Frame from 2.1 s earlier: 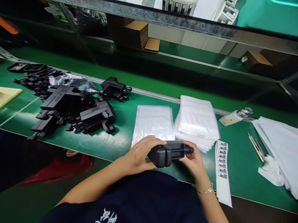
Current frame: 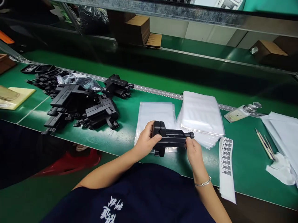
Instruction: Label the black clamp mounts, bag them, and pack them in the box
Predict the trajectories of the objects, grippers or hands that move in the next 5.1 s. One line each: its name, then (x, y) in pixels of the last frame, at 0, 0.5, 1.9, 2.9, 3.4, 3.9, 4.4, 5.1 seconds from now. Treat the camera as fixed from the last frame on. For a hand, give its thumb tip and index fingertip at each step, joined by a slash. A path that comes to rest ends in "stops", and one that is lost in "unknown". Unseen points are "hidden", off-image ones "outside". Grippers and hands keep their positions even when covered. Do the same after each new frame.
black clamp mount: (169, 138) (167, 137) (177, 147) (170, 142) (160, 145) (152, 135) (150, 133) (150, 133)
small barcode label: (226, 172) (226, 172) (226, 172) (226, 172) (226, 172) (226, 172) (220, 173) (190, 156)
left hand: (161, 131)/(158, 123) (160, 131)/(158, 123) (174, 138)/(177, 124) (153, 130)/(163, 137) (160, 126)/(166, 129) (161, 128)/(158, 118) (237, 185)/(230, 174) (189, 146)/(190, 137)
right hand: (186, 138)/(184, 145) (185, 140)/(183, 140) (182, 144)/(175, 137) (187, 143)/(185, 141) (169, 157)/(173, 141) (235, 189)/(239, 192) (231, 193)/(232, 186) (227, 180)/(227, 169)

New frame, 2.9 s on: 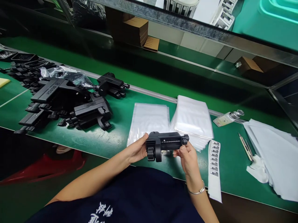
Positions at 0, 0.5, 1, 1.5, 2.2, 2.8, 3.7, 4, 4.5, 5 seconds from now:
black clamp mount: (164, 144) (154, 147) (145, 137) (143, 134) (143, 134) (159, 146) stops
strip of barcode labels: (214, 169) (214, 169) (211, 167) (213, 171) (211, 163) (218, 164) stops
small barcode label: (215, 173) (215, 173) (215, 173) (208, 174) (182, 158) (161, 146) (161, 147) (161, 146) (162, 147) hidden
left hand: (148, 132)/(158, 139) (155, 128)/(161, 131) (155, 130)/(153, 120) (223, 184)/(217, 174) (182, 148)/(183, 140) (154, 138)/(159, 134) (155, 138)/(159, 133) (155, 138)/(160, 133) (154, 152)/(159, 150) (159, 155)/(162, 151)
right hand: (181, 145)/(178, 144) (163, 159)/(167, 143) (221, 188)/(224, 191) (218, 192)/(219, 185) (215, 180)/(215, 170) (167, 142)/(167, 147) (164, 142)/(165, 148) (164, 142)/(165, 148) (171, 145)/(169, 139) (170, 149)/(169, 138)

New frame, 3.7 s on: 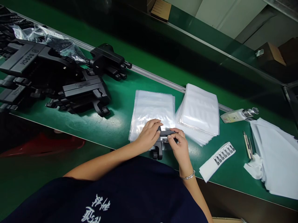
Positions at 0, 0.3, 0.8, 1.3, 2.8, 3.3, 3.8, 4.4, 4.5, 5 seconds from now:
black clamp mount: (161, 138) (161, 138) (162, 138) (163, 138) (190, 138) (189, 150) (188, 164) (168, 161) (166, 158) (175, 162)
clear plastic bag: (152, 115) (152, 115) (152, 115) (152, 115) (143, 134) (154, 125) (154, 130) (156, 128) stops
small barcode label: (163, 139) (164, 138) (164, 139) hidden hidden hidden hidden (174, 155) (172, 153) (180, 157)
left hand: (158, 131)/(164, 126) (158, 131)/(164, 125) (158, 146)/(162, 144) (163, 149)/(166, 145) (134, 157)/(146, 156) (152, 140)/(151, 145) (157, 139)/(157, 144) (161, 141)/(161, 144) (161, 139)/(161, 143) (162, 139)/(161, 142)
right hand: (169, 136)/(169, 142) (169, 136)/(169, 142) (176, 139)/(174, 133) (174, 143)/(173, 132) (213, 152)/(202, 142) unknown

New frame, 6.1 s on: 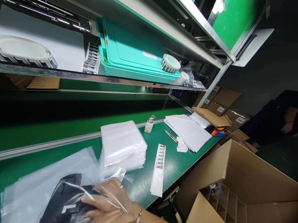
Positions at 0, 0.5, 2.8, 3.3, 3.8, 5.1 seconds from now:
black clamp mount: (70, 201) outside hidden hidden hidden hidden
black clamp mount: hidden hidden hidden hidden outside (95, 197)
clear plastic bag: (86, 197) (75, 218) hidden hidden hidden hidden
small barcode label: (69, 208) outside hidden hidden hidden hidden
right hand: (83, 217)/(86, 200) (110, 185)/(108, 169) unknown

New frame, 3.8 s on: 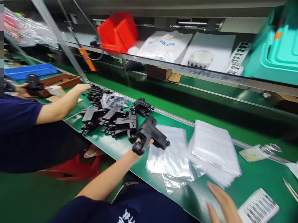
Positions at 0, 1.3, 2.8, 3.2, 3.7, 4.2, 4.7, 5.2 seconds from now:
black clamp mount: (150, 134) (186, 170) (189, 179) (186, 175) (183, 174) (178, 172) (175, 173) (174, 168)
left hand: (155, 140)/(157, 130) (184, 170)/(179, 150) (192, 196)/(193, 158) (179, 175)/(182, 160) (180, 171)/(179, 154) (178, 170)/(175, 155) (179, 165)/(174, 153) (175, 158)/(172, 150)
right hand: (204, 198)/(205, 181) (209, 187)/(208, 176) (193, 183)/(190, 175) (211, 189)/(208, 179) (210, 193)/(208, 180) (212, 185)/(204, 178) (206, 186)/(204, 178) (204, 181)/(198, 184)

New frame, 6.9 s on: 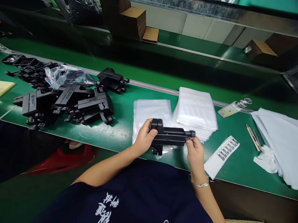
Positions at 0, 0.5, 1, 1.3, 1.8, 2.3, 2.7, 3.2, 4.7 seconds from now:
black clamp mount: (167, 136) (162, 127) (175, 147) (177, 142) (170, 139) (158, 144) (159, 135) (164, 131) (164, 131)
strip of barcode labels: (222, 157) (222, 157) (222, 157) (222, 157) (222, 157) (222, 157) (222, 157) (222, 157) (205, 158)
left hand: (157, 128)/(157, 121) (149, 112)/(156, 116) (173, 128)/(174, 126) (170, 149)/(173, 122) (156, 128)/(164, 132) (160, 124)/(167, 131) (161, 123)/(158, 120) (200, 143)/(198, 141) (188, 139)/(189, 132)
right hand: (187, 139)/(183, 136) (180, 151)/(184, 131) (184, 139)/(174, 138) (191, 144)/(186, 138) (189, 142)/(185, 139) (163, 155)/(168, 142) (243, 156)/(238, 156) (229, 154)/(226, 156) (218, 159)/(216, 153)

